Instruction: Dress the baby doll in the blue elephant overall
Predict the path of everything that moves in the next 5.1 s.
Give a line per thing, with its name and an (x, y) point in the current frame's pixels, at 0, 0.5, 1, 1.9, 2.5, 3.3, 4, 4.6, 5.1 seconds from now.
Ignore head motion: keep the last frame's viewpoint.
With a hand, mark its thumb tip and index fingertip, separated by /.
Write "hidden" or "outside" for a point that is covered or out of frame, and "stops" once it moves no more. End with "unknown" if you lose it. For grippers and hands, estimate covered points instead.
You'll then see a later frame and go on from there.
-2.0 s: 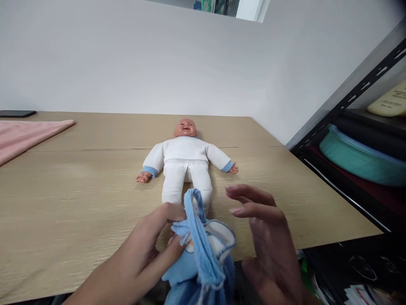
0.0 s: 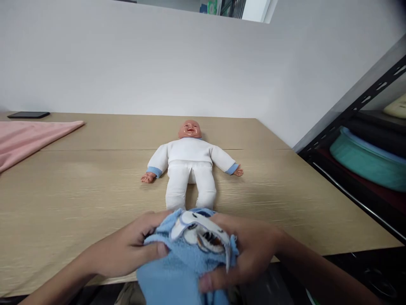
blue elephant overall: (185, 261) (188, 262) (176, 256) (180, 243) (183, 248) (197, 218) (203, 220) (208, 228) (209, 236)
left hand: (173, 257)/(180, 247) (157, 286)/(179, 266) unknown
right hand: (205, 302)/(210, 274) outside/(185, 275) (197, 295)/(170, 250) (186, 238)/(182, 218) (202, 243)/(187, 213) (192, 215)/(187, 202) (218, 201)/(209, 202) (236, 247)/(219, 222) (229, 260)/(224, 245)

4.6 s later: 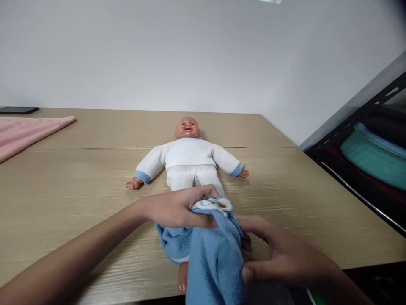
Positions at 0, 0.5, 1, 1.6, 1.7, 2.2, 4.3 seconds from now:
blue elephant overall: (209, 246) (211, 257) (213, 257) (216, 239) (217, 233) (224, 252) (209, 222)
left hand: (219, 229)/(220, 211) (209, 268)/(215, 243) (194, 279)/(209, 246) (218, 284)/(215, 256) (223, 256)/(219, 245) (232, 274)/(220, 255) (223, 241)/(215, 216)
right hand: (243, 274)/(221, 235) (234, 291)/(228, 266) unknown

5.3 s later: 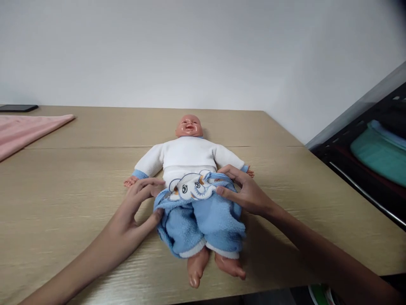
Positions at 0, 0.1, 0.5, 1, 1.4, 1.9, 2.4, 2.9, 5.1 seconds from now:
blue elephant overall: (200, 212) (199, 211) (192, 199) (191, 189) (196, 195) (200, 192) (199, 192) (196, 195) (199, 190)
baby doll in white bodysuit: (190, 168) (190, 168) (191, 165) (191, 161) (193, 165) (193, 163) (195, 163) (195, 166) (199, 165)
left hand: (165, 206)/(167, 200) (163, 200)/(166, 197) (170, 169)/(168, 173) (176, 156)/(173, 160) (164, 185)/(175, 170) (166, 187)/(174, 166) (165, 172)/(174, 166) (154, 176)/(168, 170) (169, 179)/(177, 170)
right hand: (213, 187)/(216, 181) (212, 188)/(216, 183) (208, 168)/(210, 171) (207, 156)/(211, 162) (225, 186)/(215, 179) (225, 175)/(222, 175) (224, 174)/(215, 171) (226, 173)/(219, 172) (225, 171)/(219, 166)

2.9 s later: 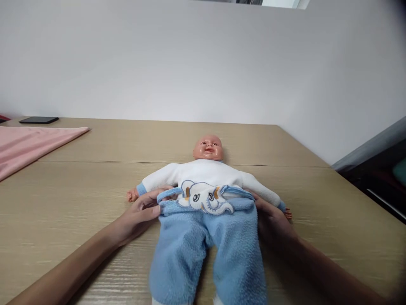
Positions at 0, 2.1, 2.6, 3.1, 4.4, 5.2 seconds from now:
blue elephant overall: (208, 230) (211, 221) (210, 219) (214, 224) (214, 227) (206, 225)
left hand: (161, 206)/(177, 195) (177, 205)/(186, 194) unknown
right hand: (243, 201)/(235, 199) (243, 200)/(233, 191) (245, 186)/(233, 182) (249, 187)/(240, 187) (245, 187)/(246, 184) (179, 158)/(177, 159)

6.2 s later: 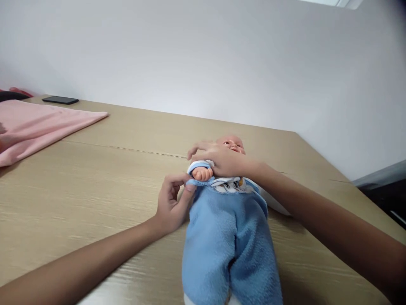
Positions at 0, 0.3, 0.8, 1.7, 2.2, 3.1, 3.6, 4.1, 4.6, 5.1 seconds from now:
blue elephant overall: (230, 230) (230, 230) (224, 226) (221, 222) (225, 226) (236, 238) (239, 239) (224, 225) stops
baby doll in white bodysuit: (228, 197) (228, 197) (225, 194) (224, 190) (223, 194) (230, 202) (229, 201) (224, 191) (224, 189) (220, 191)
left hand: (191, 185)/(188, 181) (191, 176)/(188, 175) (190, 159)/(187, 163) (196, 160)/(189, 160) (206, 161)/(204, 165) (212, 168)/(208, 171) (211, 178)/(198, 175) (204, 165)/(196, 164) (202, 158)/(197, 157) (264, 189)/(259, 179)
right hand: (199, 167)/(192, 169) (193, 172)/(192, 173) (202, 166)/(193, 170) (204, 160)/(204, 161) (206, 162)/(210, 164) (214, 165)/(219, 173) (252, 182)/(254, 187) (260, 185)/(264, 183) (265, 188)/(265, 186) (281, 209)/(274, 182)

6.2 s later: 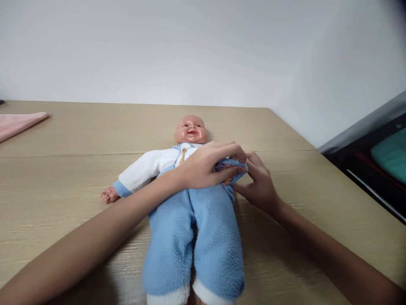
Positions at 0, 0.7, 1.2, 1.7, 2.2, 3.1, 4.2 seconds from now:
left hand: (245, 169)/(242, 168) (231, 156)/(224, 156) (218, 145)/(215, 146) (209, 145)/(214, 142) (198, 145)/(204, 141) (231, 177)/(229, 174) (229, 160)/(228, 154)
right hand: (227, 178)/(226, 168) (238, 160)/(238, 166) (227, 148)/(227, 155) (215, 144)/(210, 148) (247, 168)/(234, 155) (241, 169)/(242, 157) unknown

